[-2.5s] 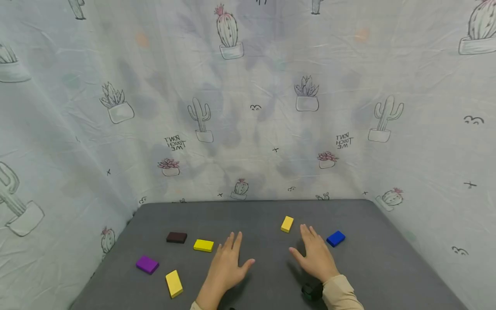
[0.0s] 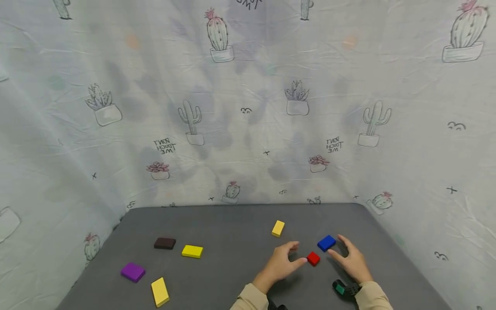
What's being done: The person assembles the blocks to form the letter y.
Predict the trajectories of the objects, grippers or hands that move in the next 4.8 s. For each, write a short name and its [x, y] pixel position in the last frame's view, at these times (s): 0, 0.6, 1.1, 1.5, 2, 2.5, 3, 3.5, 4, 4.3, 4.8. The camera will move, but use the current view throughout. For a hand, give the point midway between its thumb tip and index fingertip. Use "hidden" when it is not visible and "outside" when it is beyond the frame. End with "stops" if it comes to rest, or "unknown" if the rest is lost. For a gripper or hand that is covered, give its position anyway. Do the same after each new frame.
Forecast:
left hand: [302, 253] [308, 254] [311, 255] stops

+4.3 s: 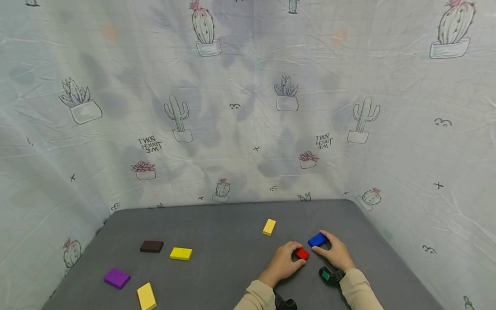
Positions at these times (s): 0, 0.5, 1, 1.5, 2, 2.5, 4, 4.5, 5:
small red square block: [303, 254] [302, 252] [300, 251] [299, 250] [296, 252] [288, 250] hidden [269, 250] [263, 249]
blue rectangular block: [317, 240] [318, 240] [318, 240] [316, 243] [310, 242] [303, 241] [284, 241] [280, 239] [275, 239]
left hand: [304, 257] [301, 255] [301, 253] [300, 252] [297, 254] [289, 252] unknown

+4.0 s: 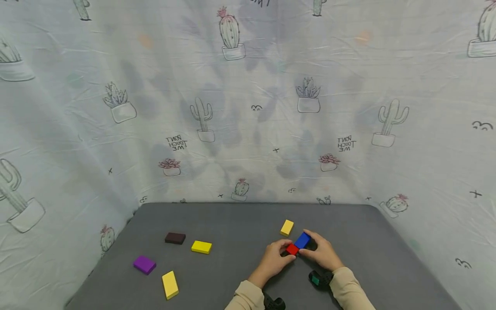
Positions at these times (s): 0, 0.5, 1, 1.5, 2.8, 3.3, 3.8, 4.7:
small red square block: hidden [287, 248] [281, 247] [278, 248] [271, 248] [271, 248] [273, 249] [275, 250]
blue rectangular block: [302, 241] [298, 240] [292, 239] [287, 239] [280, 238] stops
right hand: [299, 241] [295, 240] [290, 239] [285, 240] [278, 239] [277, 239] [278, 239] [283, 235]

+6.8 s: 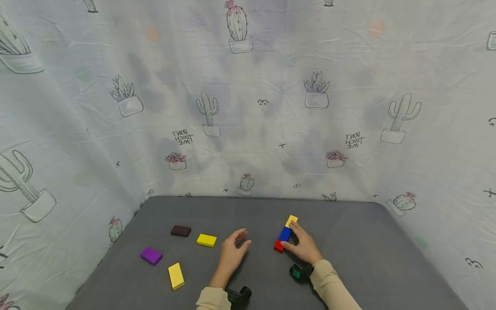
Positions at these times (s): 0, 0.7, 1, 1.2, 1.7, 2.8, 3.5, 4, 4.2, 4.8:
left hand: [246, 237] [219, 231] [210, 230] [206, 231] [203, 235] [204, 236] [205, 236] [204, 237] [204, 237] [208, 235]

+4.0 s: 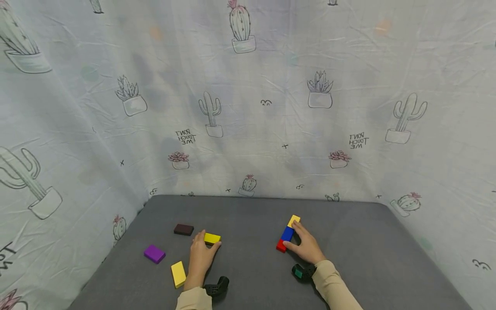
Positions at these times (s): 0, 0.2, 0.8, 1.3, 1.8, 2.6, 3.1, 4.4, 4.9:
bright yellow rectangular block: [212, 239] [212, 239] [216, 237] [222, 234] [229, 231] [247, 228] [257, 230] [271, 236] [271, 237]
left hand: [208, 239] [208, 239] [212, 237] [220, 235] [226, 231] [245, 229] [256, 230] [270, 237] [269, 238]

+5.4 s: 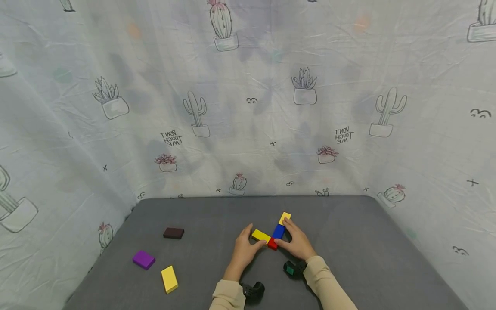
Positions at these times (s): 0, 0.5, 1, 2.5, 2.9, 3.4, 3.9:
left hand: [256, 234] [249, 234] [235, 235] [168, 263] [160, 273] [163, 278] [164, 279]

